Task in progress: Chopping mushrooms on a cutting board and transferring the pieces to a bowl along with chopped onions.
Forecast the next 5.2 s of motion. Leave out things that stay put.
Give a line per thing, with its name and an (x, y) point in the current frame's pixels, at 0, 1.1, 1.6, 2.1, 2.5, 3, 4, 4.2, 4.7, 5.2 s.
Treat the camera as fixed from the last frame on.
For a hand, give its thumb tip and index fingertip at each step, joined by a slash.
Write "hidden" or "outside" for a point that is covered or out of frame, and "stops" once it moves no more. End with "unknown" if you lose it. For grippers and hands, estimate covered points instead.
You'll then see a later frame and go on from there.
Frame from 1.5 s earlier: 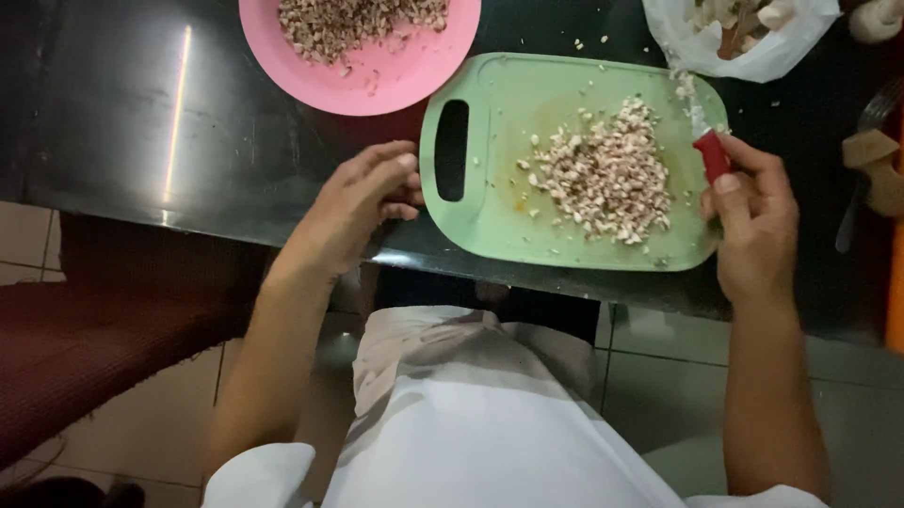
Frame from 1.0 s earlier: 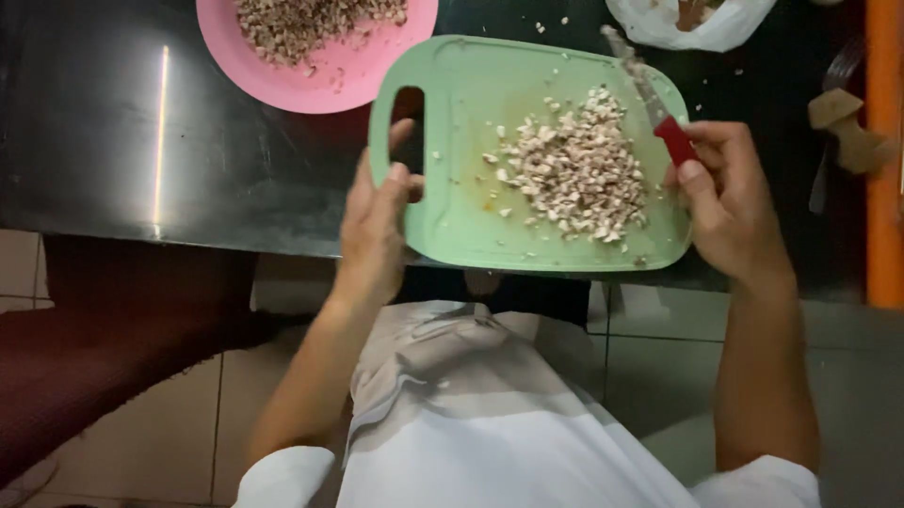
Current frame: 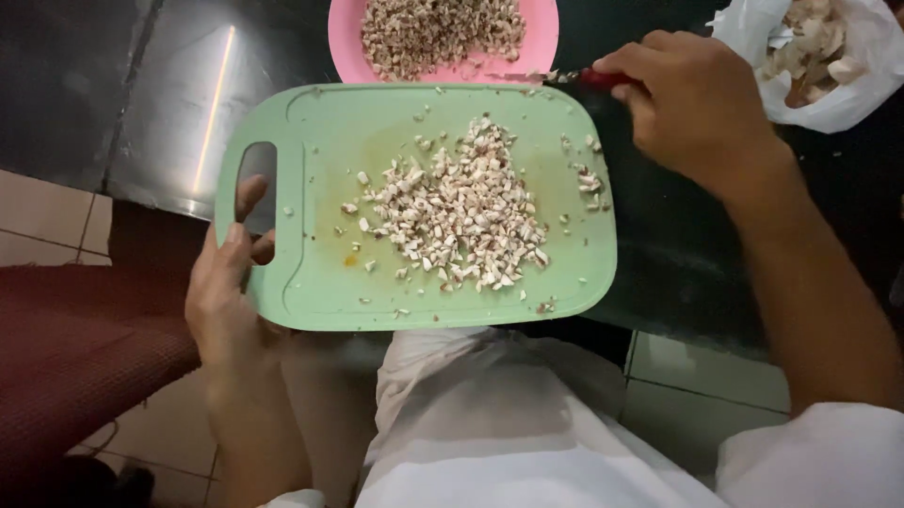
green cutting board: (421, 207) (431, 191) (433, 191) (433, 193) (424, 191) (418, 200) (439, 223) (438, 223) (442, 215) (436, 223)
red-handled knife: (579, 78) (664, 172) (590, 208) (586, 94) (674, 154) (577, 60) (534, 132) (556, 119) (472, 256) (510, 136)
chopped mushrooms: (459, 209) (465, 196) (461, 177) (438, 163) (426, 176) (405, 176) (456, 118) (465, 99) (423, 195) (471, 93)
left hand: (236, 230)/(251, 186) (238, 213)/(258, 166) (237, 212)/(255, 161) (238, 217)/(251, 169) (225, 211)/(243, 158) (213, 221)/(236, 167) (250, 241)/(270, 193) (246, 238)/(268, 193) (246, 234)/(275, 189) (241, 244)/(268, 199)
right hand: (626, 87)/(615, 72) (713, 187)/(704, 162) (638, 215)/(622, 200) (632, 108)/(621, 84) (729, 147)/(711, 130) (624, 64)/(611, 59) (579, 141)/(563, 124) (595, 136)/(586, 112) (526, 285)/(504, 260) (547, 159)/(546, 137)

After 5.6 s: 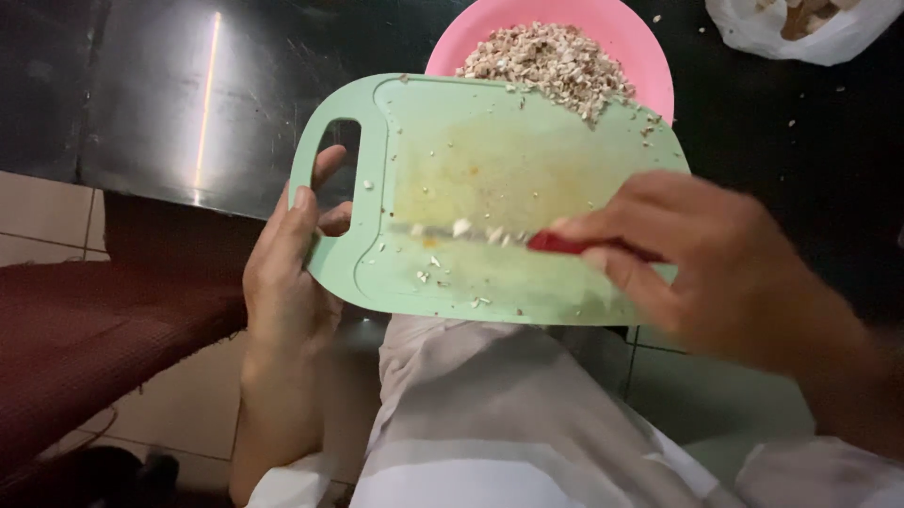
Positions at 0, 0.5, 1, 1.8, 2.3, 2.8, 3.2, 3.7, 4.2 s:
green cutting board: (487, 202) (496, 206) (496, 208) (479, 191) (474, 182) (443, 190) (417, 208) (383, 204) (370, 120)
red-handled knife: (528, 240) (524, 202) (507, 140) (500, 276) (510, 320) (569, 189) (588, 137) (564, 133) (506, 279)
left hand: (301, 193)/(335, 154) (303, 200)/(344, 157) (303, 204)/(343, 158) (277, 210)/(304, 154) (269, 203)/(296, 149) (245, 216)/(271, 160) (196, 238)/(231, 177) (172, 250)/(198, 178) (190, 202)/(191, 142)
right hand: (596, 253)/(569, 229) (572, 232)/(559, 200) (548, 180)/(547, 152) (557, 313)/(548, 274) (573, 355)/(560, 318) (615, 226)/(607, 199) (618, 171)/(618, 148) (597, 167)/(596, 142) (564, 308)/(552, 273)

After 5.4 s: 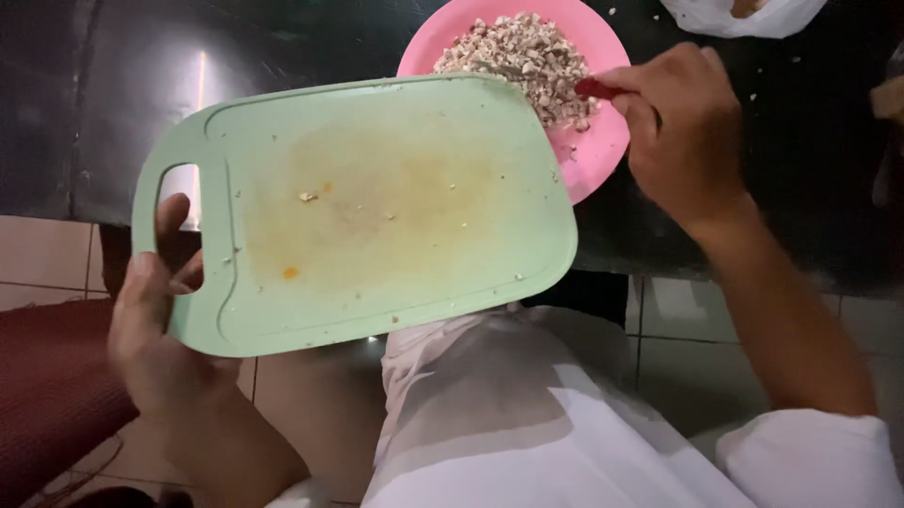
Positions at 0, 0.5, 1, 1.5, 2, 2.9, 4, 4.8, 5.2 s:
green cutting board: (360, 212) (405, 195) (350, 199) (195, 100) (396, 94) stops
red-handled knife: (576, 86) (505, 177) (579, 115) (608, 109) (609, 170) (656, 203) (694, 174) (751, 82) (708, 124)
pink bowl: (520, 73) (520, 73) (520, 73) (520, 73) (520, 73) (551, 72) (524, 66) (526, 73) (526, 73)
left hand: (145, 256)/(184, 210) (193, 237)/(213, 176) (123, 265)/(147, 198) (78, 240)/(50, 193) (263, 183)/(183, 178) (486, 189)/(503, 178) (486, 197)/(504, 183) (630, 170)/(613, 50) (490, 94)/(473, 23)
right hand: (631, 99)/(610, 94) (539, 215)/(526, 185) (604, 145)/(595, 127) (622, 140)/(636, 118) (614, 197)/(630, 177) (661, 237)/(672, 213) (731, 193)/(720, 216) (751, 124)/(752, 109) (724, 146)/(721, 116)

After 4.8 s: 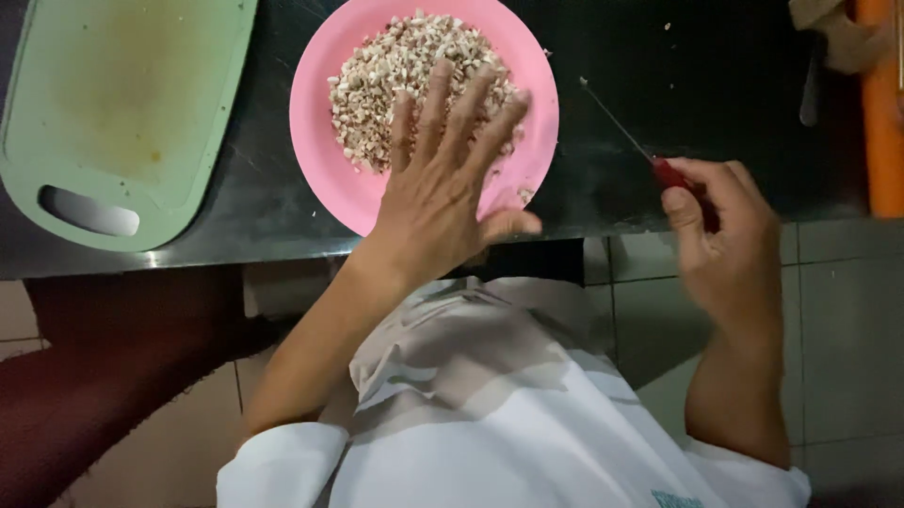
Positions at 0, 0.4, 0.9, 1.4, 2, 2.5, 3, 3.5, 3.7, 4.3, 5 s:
red-handled knife: (653, 159) (600, 202) (585, 144) (631, 238) (711, 284) (496, 195) stops
pink bowl: (424, 113) (424, 113) (445, 170) (459, 150) (453, 118) (460, 139) (443, 126) (439, 132) (436, 135) (444, 133) (443, 140)
left hand: (538, 224)/(521, 100) (398, 126)/(368, 53) (346, 212)/(336, 173) (345, 186)/(348, 149) (354, 130)/(356, 85) (368, 168)/(372, 140) (346, 177)/(338, 126) (339, 181)/(333, 128) (338, 184)/(332, 128) (347, 182)/(353, 152) (355, 179)/(366, 152)
right hand: (667, 188)/(674, 169) (638, 207)/(635, 178) (625, 181)/(627, 146) (643, 246)/(643, 223) (674, 257)/(698, 234) (509, 191)/(534, 167) (706, 224)/(753, 182) (575, 158)/(573, 114) (582, 182)/(584, 146) (606, 265)/(568, 229) (573, 208)/(573, 165)

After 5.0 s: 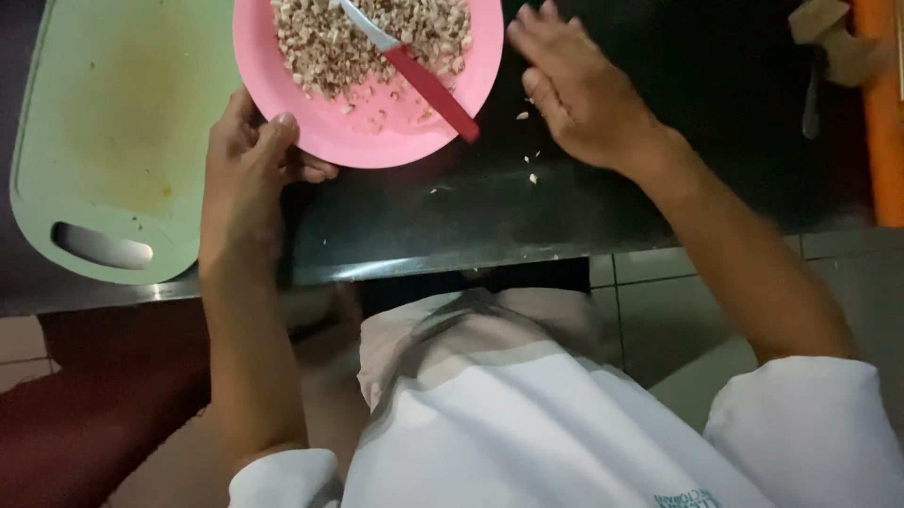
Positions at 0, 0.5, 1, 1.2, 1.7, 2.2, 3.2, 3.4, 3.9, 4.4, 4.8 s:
red-handled knife: (395, 54) (395, 54) (395, 54) (395, 54) (395, 54) (395, 54) (395, 54) (395, 54) (370, 45) (350, 39) outside
left hand: (289, 113)/(296, 85) (276, 119)/(244, 86) (507, 245)/(545, 270) (491, 211)/(523, 236) (526, 248)/(552, 280) (549, 283)/(581, 310) (537, 232)/(577, 241) (536, 245)/(578, 253) (287, 7)/(335, 3) outside (234, 53)/(207, 17)
right hand: (530, 86)/(515, 37) (433, 245)/(425, 195) (530, 169)/(526, 126) (544, 168)/(534, 134) (547, 166)/(546, 146) (567, 166)/(553, 135) (543, 293)/(526, 279) (533, 310)/(517, 297) (353, 42)/(332, 32) (365, 63)/(371, 19) (437, 3)/outside

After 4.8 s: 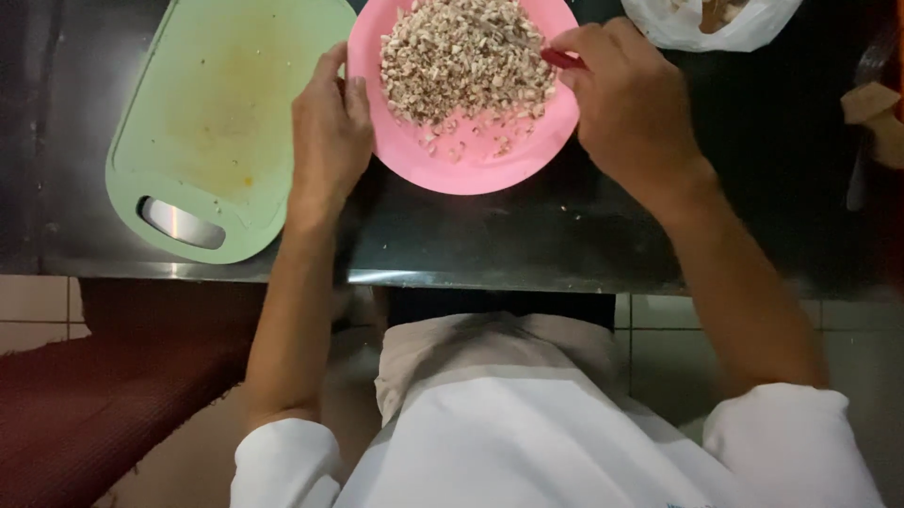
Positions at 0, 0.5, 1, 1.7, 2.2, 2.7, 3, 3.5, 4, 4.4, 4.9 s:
red-handled knife: (544, 54) (605, 137) (598, 153) (653, 121) (654, 102) (619, 132) (625, 175) (639, 161) (607, 196) (600, 155) (631, 32)
pink bowl: (465, 80) (531, 117) (528, 114) (529, 109) (529, 109) (529, 109) (529, 109) (529, 109) (530, 108) (520, 69) outside
left hand: (357, 78)/(340, 42) (425, 110)/(415, 68) (427, 118)/(422, 75) (465, 146)/(428, 45) (559, 155)/(503, 11) (424, 71)/(433, 41) (473, 102)/(487, 76) (473, 184)/(472, 171) (426, 140)/(435, 111) outside outside
right hand: (570, 75)/(570, 56) (637, 151)/(626, 126) (626, 159)/(609, 141) (704, 126)/(694, 110) (670, 125)/(680, 100) (641, 157)/(656, 131) (643, 200)/(651, 176) (658, 180)/(668, 160) (592, 216)/(608, 171) (585, 172)/(600, 131) (620, 52)/(652, 24)

